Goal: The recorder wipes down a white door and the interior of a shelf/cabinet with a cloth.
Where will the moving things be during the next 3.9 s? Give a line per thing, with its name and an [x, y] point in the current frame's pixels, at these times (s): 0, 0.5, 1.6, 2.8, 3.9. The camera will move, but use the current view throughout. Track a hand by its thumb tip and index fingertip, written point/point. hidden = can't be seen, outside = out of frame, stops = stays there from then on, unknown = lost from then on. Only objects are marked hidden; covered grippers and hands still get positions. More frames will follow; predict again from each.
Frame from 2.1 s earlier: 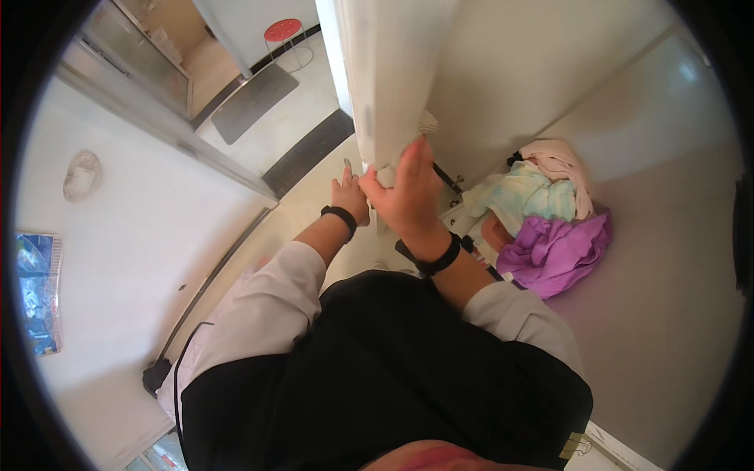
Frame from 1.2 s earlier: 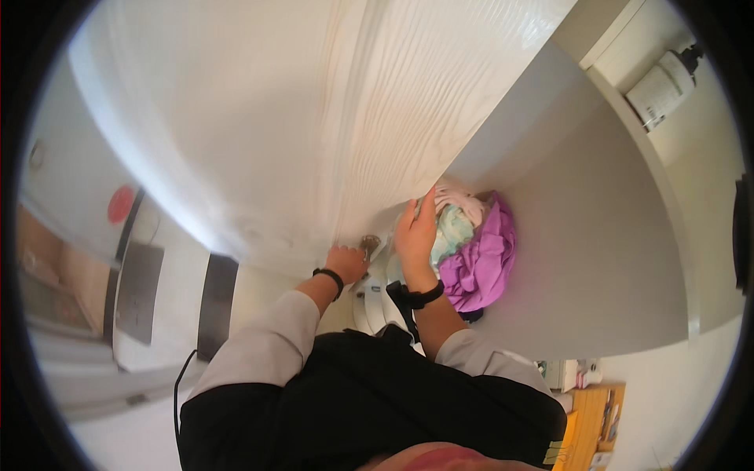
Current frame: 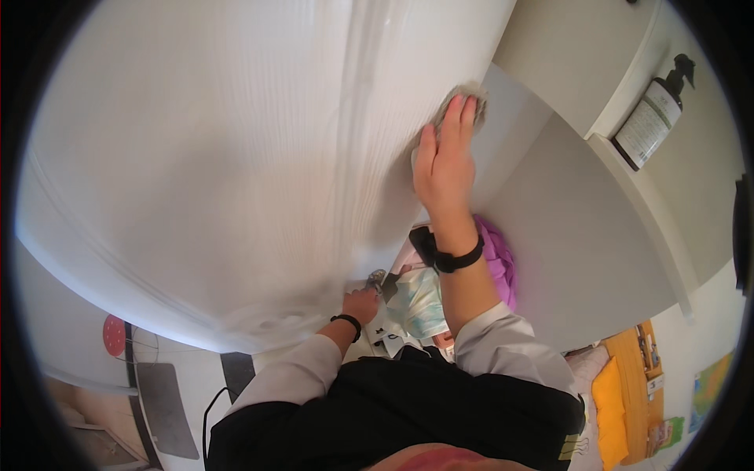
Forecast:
grey cleaning cloth: [459, 108] [429, 146] [420, 135] [312, 177] [317, 33]
left hand: [377, 299]/[371, 298] [376, 302]/[366, 296] [375, 230]/[362, 191] [259, 240]/[198, 227] [160, 245]/[128, 236]
right hand: [427, 130]/[457, 98] [398, 177]/[422, 144] [384, 178]/[415, 126] [320, 220]/[310, 174] outside

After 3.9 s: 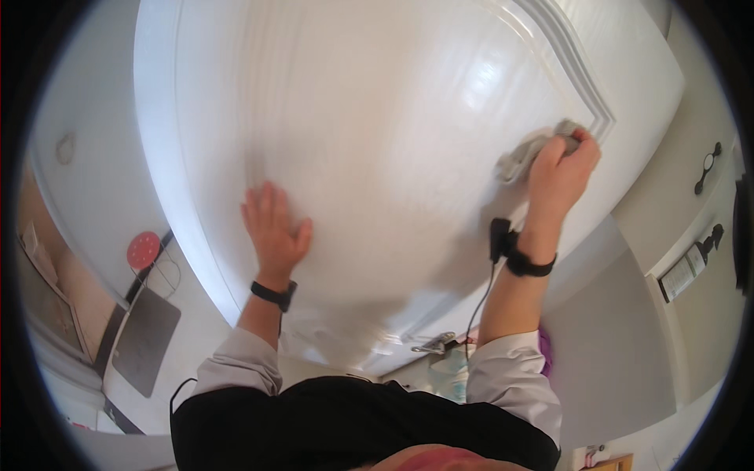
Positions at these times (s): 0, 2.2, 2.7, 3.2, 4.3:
grey cleaning cloth: [536, 151] hidden [269, 187] [343, 169] [410, 270]
left hand: [302, 216]/[280, 189] [270, 317]/[264, 309] [268, 240]/[263, 239] [273, 245]/[269, 243] [302, 259]/[295, 261]

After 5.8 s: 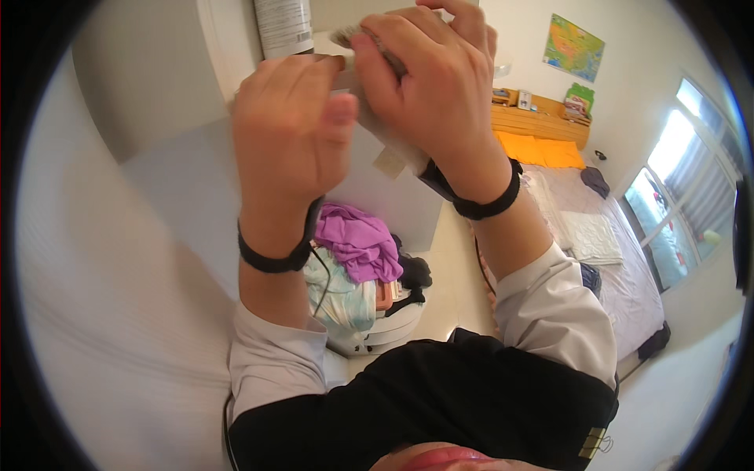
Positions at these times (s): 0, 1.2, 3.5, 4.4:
grey cleaning cloth: [375, 88] [468, 53] [476, 67] [419, 102]
left hand: [356, 86]/[340, 70] [168, 150]/[209, 92] [286, 76]/[295, 56] [442, 224]/[444, 203]
right hand: [373, 42]/[386, 43] [481, 41]/[474, 35] [490, 31]/[485, 29] [480, 35]/[461, 60]

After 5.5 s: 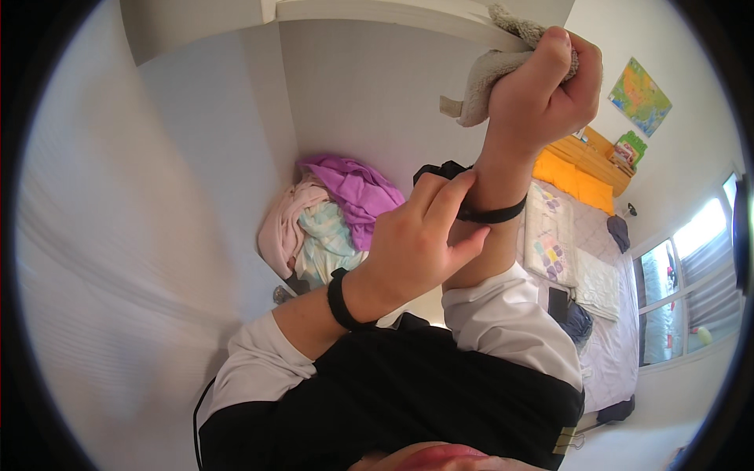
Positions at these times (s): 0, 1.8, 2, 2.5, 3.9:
grey cleaning cloth: [495, 68] [505, 64] [418, 79] [396, 37] [548, 62]
left hand: [481, 229]/[475, 194] [471, 242]/[465, 207] [458, 243]/[446, 224] [417, 195]/[404, 213] [477, 13]/[456, 17]
right hand: [563, 37]/[545, 39] [569, 30]/[548, 35] outside/[437, 5] [391, 12]/[415, 14] [567, 55]/[558, 56]

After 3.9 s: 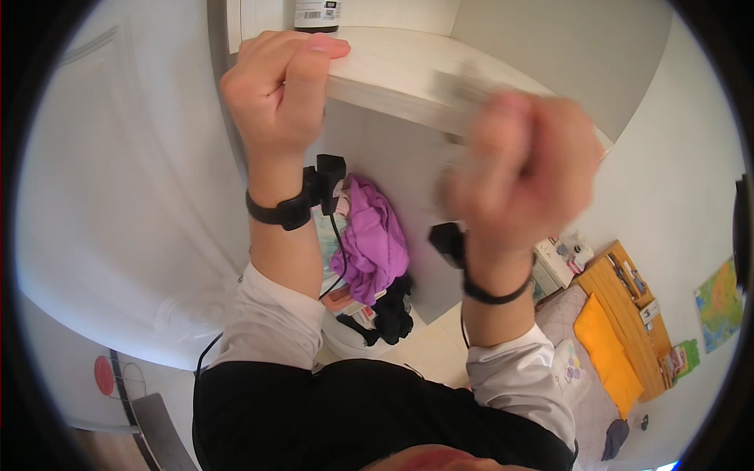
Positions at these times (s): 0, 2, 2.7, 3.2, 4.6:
grey cleaning cloth: [469, 112] [542, 178] [531, 232] [567, 167] [442, 283]
right hand: [511, 105]/[506, 111] [617, 118]/[597, 118] [521, 231]/[544, 224] [558, 170]/[578, 154] [439, 245]/[437, 236]

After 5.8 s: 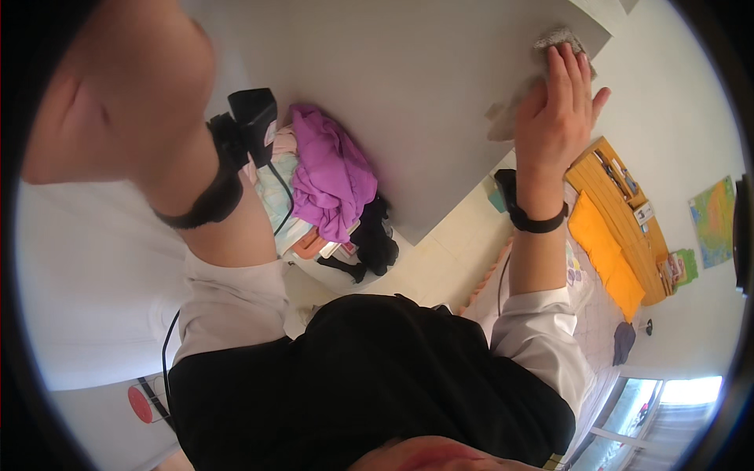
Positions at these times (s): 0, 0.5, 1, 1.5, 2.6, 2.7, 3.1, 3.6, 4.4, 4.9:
grey cleaning cloth: [544, 65] [401, 193] [527, 134] [461, 191] [521, 94] [508, 116] [547, 70] [542, 75] [536, 80] [531, 92]
right hand: [541, 84]/[539, 50] [399, 202]/[395, 188] [550, 113]/[573, 92] [446, 208]/[472, 185] [510, 125]/[525, 96] [504, 142]/[514, 116] [545, 96]/[561, 64] [540, 103]/[558, 70] [535, 98]/[546, 74] [532, 102]/[540, 76]

